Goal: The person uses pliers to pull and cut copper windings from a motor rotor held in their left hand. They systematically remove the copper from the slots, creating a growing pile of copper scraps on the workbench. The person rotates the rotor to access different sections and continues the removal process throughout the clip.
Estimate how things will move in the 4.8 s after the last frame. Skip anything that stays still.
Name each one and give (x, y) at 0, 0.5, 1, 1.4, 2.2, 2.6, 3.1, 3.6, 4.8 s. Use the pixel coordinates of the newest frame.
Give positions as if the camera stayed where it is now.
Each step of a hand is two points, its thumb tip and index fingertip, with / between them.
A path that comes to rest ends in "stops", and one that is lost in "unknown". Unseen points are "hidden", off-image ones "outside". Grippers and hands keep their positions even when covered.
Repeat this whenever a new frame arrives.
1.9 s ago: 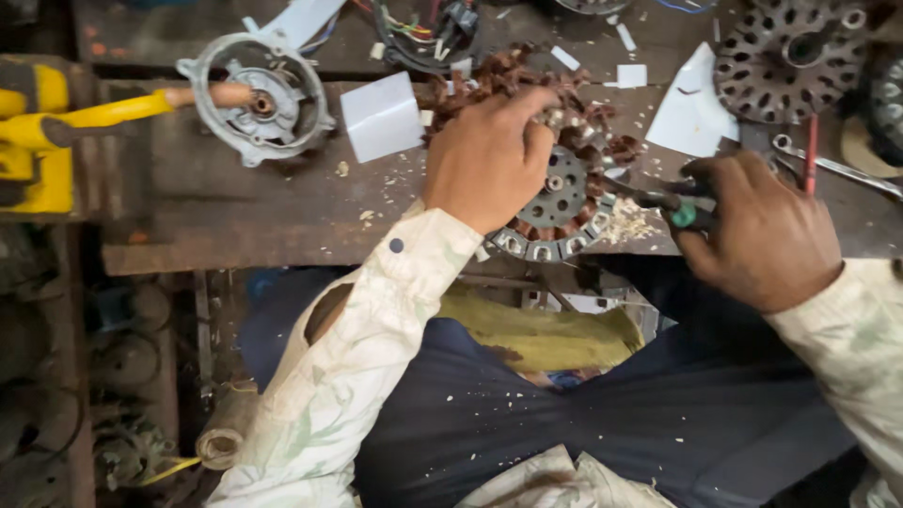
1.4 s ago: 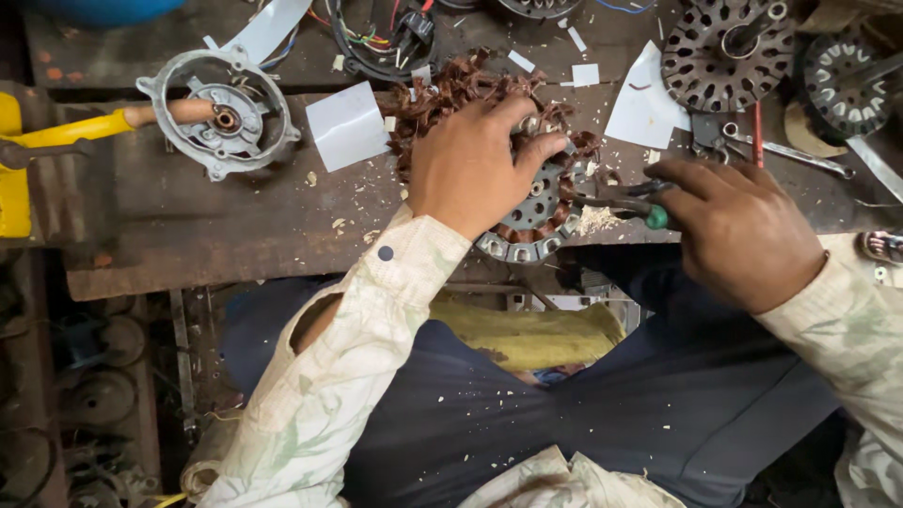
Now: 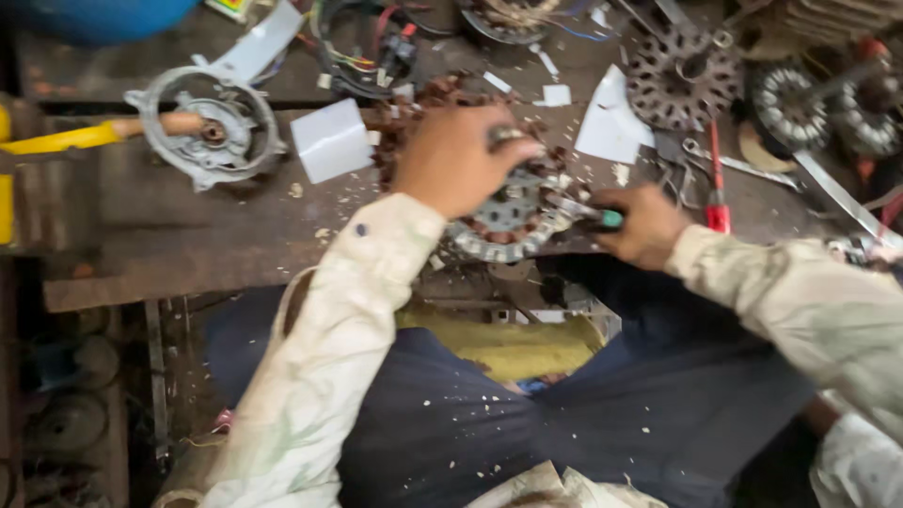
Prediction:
motor rotor with copper windings: (508, 198) (514, 200) (522, 186) (520, 187) (518, 190) (517, 190) (518, 200) (489, 209) (508, 202)
green-handled pliers: (590, 213) (609, 224) (614, 219) (608, 196) (607, 194) (610, 185) (620, 179) (594, 181) (610, 200)
left hand: (550, 151)/(521, 132) (551, 152)/(522, 129) (517, 130)/(503, 104) (514, 132)/(504, 102) (532, 131)/(494, 121) (532, 133)/(496, 124) (541, 152)/(492, 128) (538, 163)/(498, 125) (536, 166)/(510, 124)
right hand: (606, 237)/(596, 209) (669, 254)/(637, 219) (666, 248)/(654, 217) (652, 208)/(642, 192) (656, 209)/(646, 192) (646, 190)/(648, 128) (648, 186)/(637, 145) (619, 197)/(607, 166) (647, 196)/(641, 143)

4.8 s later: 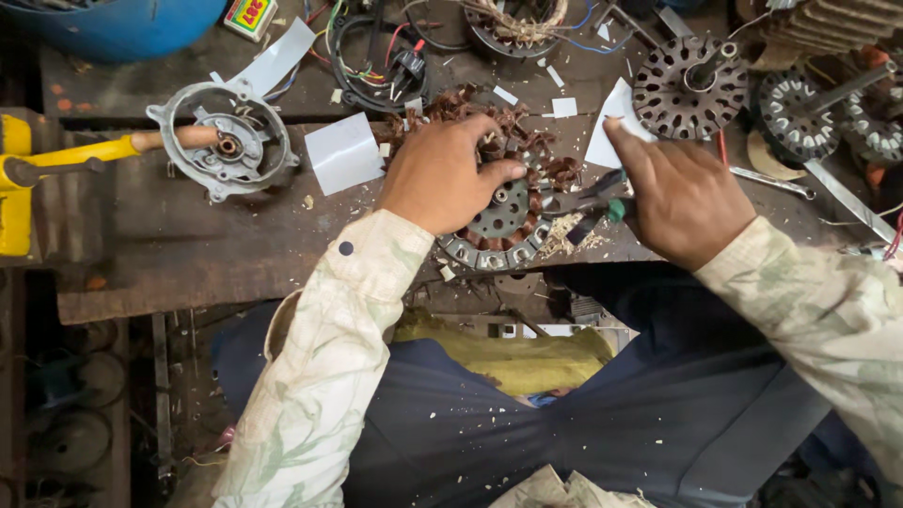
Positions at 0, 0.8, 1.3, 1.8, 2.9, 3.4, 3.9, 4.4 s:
motor rotor with copper windings: (497, 206) (500, 194) (496, 196) (499, 200) (508, 200) (512, 194) stops
green-handled pliers: (595, 202) (595, 181) (593, 212) (591, 202) (588, 196) (610, 210) (597, 199) (601, 195)
left hand: (523, 171)/(497, 131) (512, 152)/(487, 129) (508, 146)/(483, 124) (514, 149)/(487, 126) (514, 148)/(492, 113) (509, 141)/(509, 109) (497, 132)/(472, 114) (501, 135)/(474, 113)
right hand: (632, 197)/(623, 146) (619, 186)/(617, 151) (617, 234)/(624, 189) (652, 221)/(620, 194) (596, 211)/(588, 181) (664, 232)/(628, 199) (650, 227)/(630, 194) (651, 216)/(637, 190)

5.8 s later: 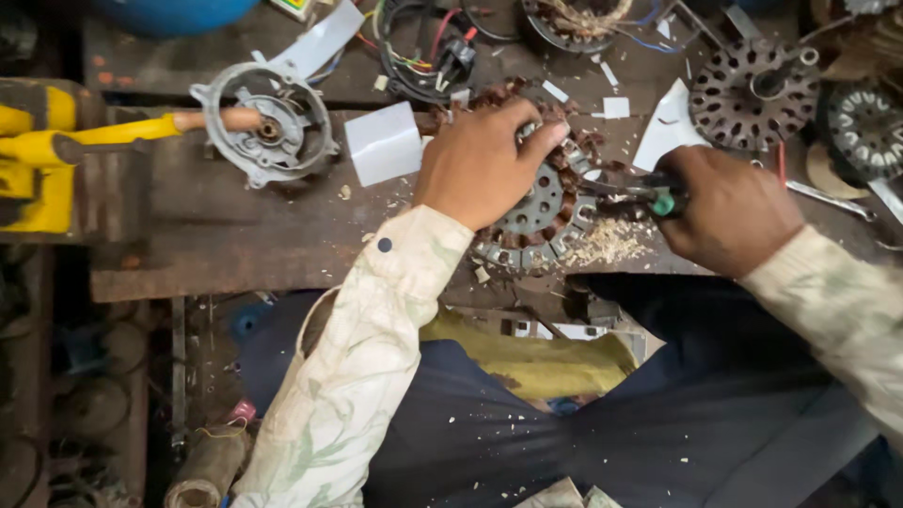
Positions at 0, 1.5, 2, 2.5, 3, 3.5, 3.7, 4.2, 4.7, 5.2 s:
motor rotor with copper windings: (535, 203) (544, 207) (538, 212) (528, 213) (533, 221) (550, 247) (564, 228) (556, 221) (563, 217) (565, 225)
green-handled pliers: (642, 193) (645, 191) (632, 192) (634, 215) (627, 226) (604, 290) (581, 290) (566, 296) stops
left hand: (560, 131)/(530, 129) (591, 150)/(554, 132) (584, 150)/(552, 123) (575, 165)/(559, 140) (589, 177)/(569, 149) (612, 210)/(586, 147) (592, 209)/(581, 172) (559, 192)/(579, 169) (566, 190)/(582, 168) (562, 201)/(573, 186)
right hand: (661, 205)/(676, 173) (656, 213)/(673, 147) (666, 198)/(663, 162) (668, 231)/(671, 179) (678, 248)/(656, 222) (618, 321)/(609, 289) (592, 324)/(581, 293) (579, 343)/(567, 296) (583, 342)/(574, 300) (561, 315)/(566, 308)

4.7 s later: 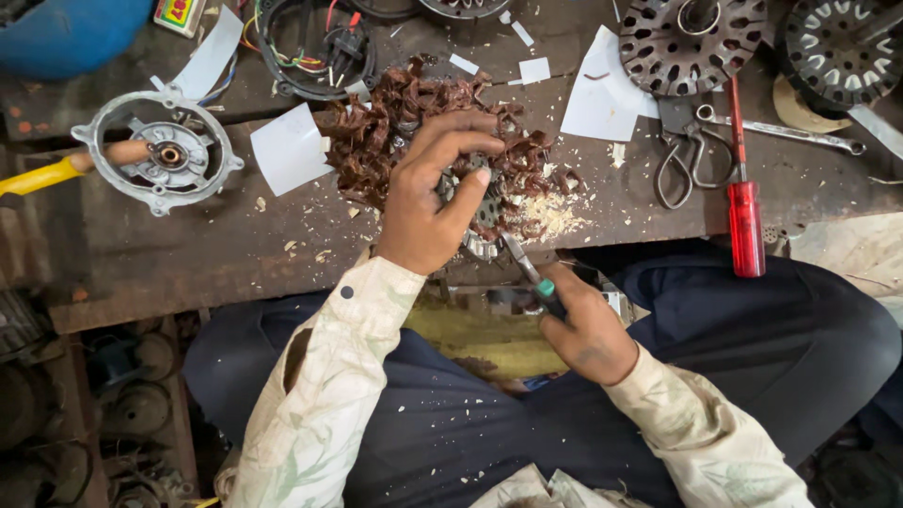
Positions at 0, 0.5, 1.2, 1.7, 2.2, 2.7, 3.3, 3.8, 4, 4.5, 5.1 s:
motor rotor with copper windings: (480, 205) (482, 213) (482, 230) (480, 220) (474, 219) (475, 219) (465, 222) (474, 211) (477, 210) (473, 212) (476, 204)
green-handled pliers: (533, 277) (532, 274) (520, 280) (533, 282) (528, 273) (524, 273) (496, 281) (509, 311) (496, 314) (501, 304) (504, 284)
left hand: (479, 176)/(491, 150) (475, 188)/(485, 171) (475, 197)/(484, 180) (476, 200)/(483, 186) (471, 199)/(482, 186) (473, 196)/(482, 187) (464, 198)/(479, 183) (476, 160)/(464, 131) (462, 156)/(462, 132) (445, 181)/(441, 142) (447, 170)/(444, 137)
right hand: (548, 318)/(536, 277) (526, 293)/(536, 283) (488, 294)/(497, 304) (551, 324)/(542, 280) (527, 298)/(532, 278) (507, 287)/(516, 291) (480, 297)/(479, 297) (521, 355)/(498, 336) (504, 358)/(484, 340) (514, 347)/(487, 329) (513, 318)/(520, 292)

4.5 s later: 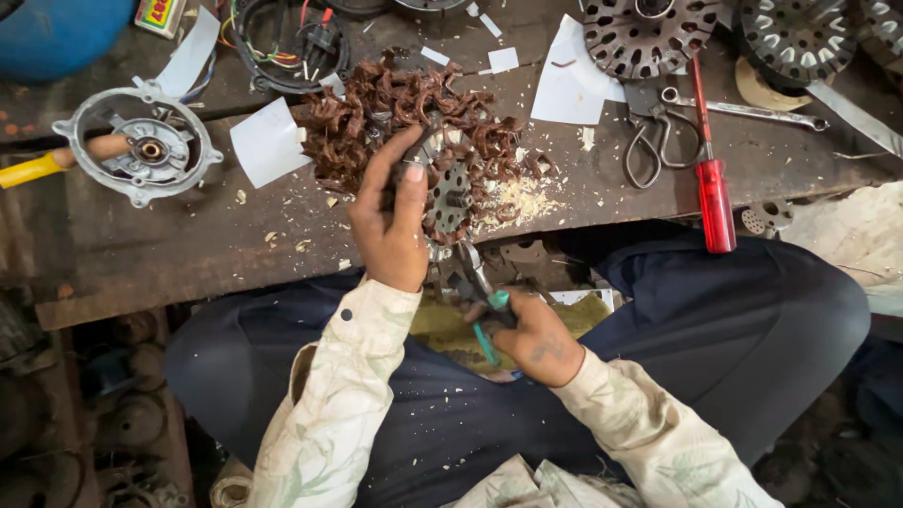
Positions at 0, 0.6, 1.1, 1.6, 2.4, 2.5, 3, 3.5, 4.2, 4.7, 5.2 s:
green-handled pliers: (484, 292) (486, 272) (492, 277) (495, 275) (492, 268) (484, 267) (498, 287) (487, 276) (489, 273) stops
left hand: (417, 168)/(412, 131) (417, 157)/(414, 125) (432, 146)/(435, 121) (428, 144)/(432, 122) (430, 133)/(438, 110) (424, 137)/(434, 118) (424, 139)/(427, 122) (421, 142)/(425, 125) (425, 145)/(430, 126) (421, 149)/(420, 128) (421, 153)/(429, 137)
right hand: (498, 333)/(471, 317) (496, 305)/(501, 279) (493, 300)/(510, 260) (488, 289)/(508, 281) (471, 282)/(477, 270) (467, 282)/(471, 275) (501, 313)/(499, 282) (486, 304)/(496, 277) (481, 287)/(497, 286) (473, 283)/(484, 269) (475, 279)/(487, 269)

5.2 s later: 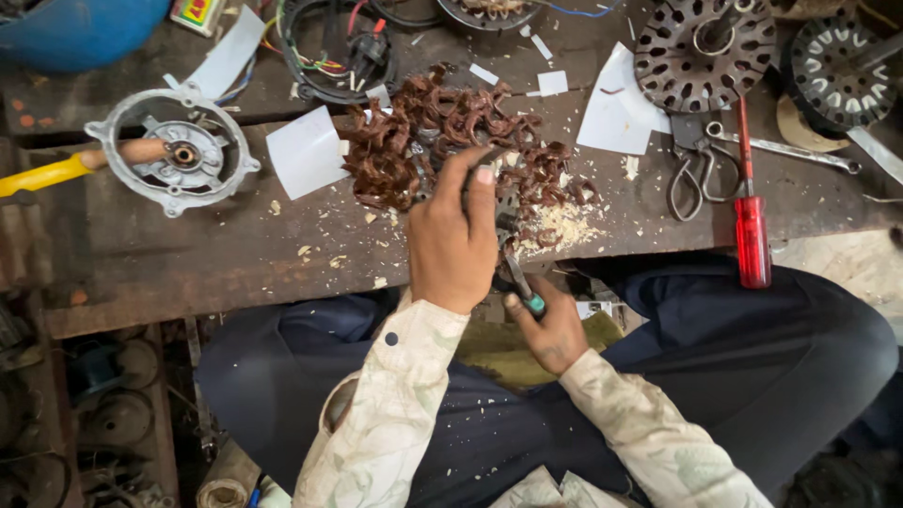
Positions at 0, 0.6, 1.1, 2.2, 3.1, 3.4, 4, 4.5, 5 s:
motor rotor with copper windings: (502, 213) (500, 225) (499, 209) (495, 193) (496, 201) (500, 199) (498, 216) (498, 215) (478, 200)
green-handled pliers: (521, 286) (496, 282) (512, 278) (517, 268) (519, 278) (519, 279) (523, 282) (522, 275) (497, 259)
left hand: (482, 174)/(487, 156) (496, 169)/(479, 134) (484, 146)/(485, 126) (469, 152)/(476, 123) (470, 159)/(475, 130) (471, 162)/(477, 135) (483, 157)/(475, 158) (484, 156)/(478, 150) (476, 149)/(466, 147)
right hand: (507, 297)/(517, 286) (494, 288)/(505, 276) (504, 301)/(531, 277) (541, 312)/(529, 277) (531, 328)/(522, 288) (539, 322)/(524, 301) (514, 294)/(520, 277) (501, 287)/(522, 280) (483, 266)/(494, 261)

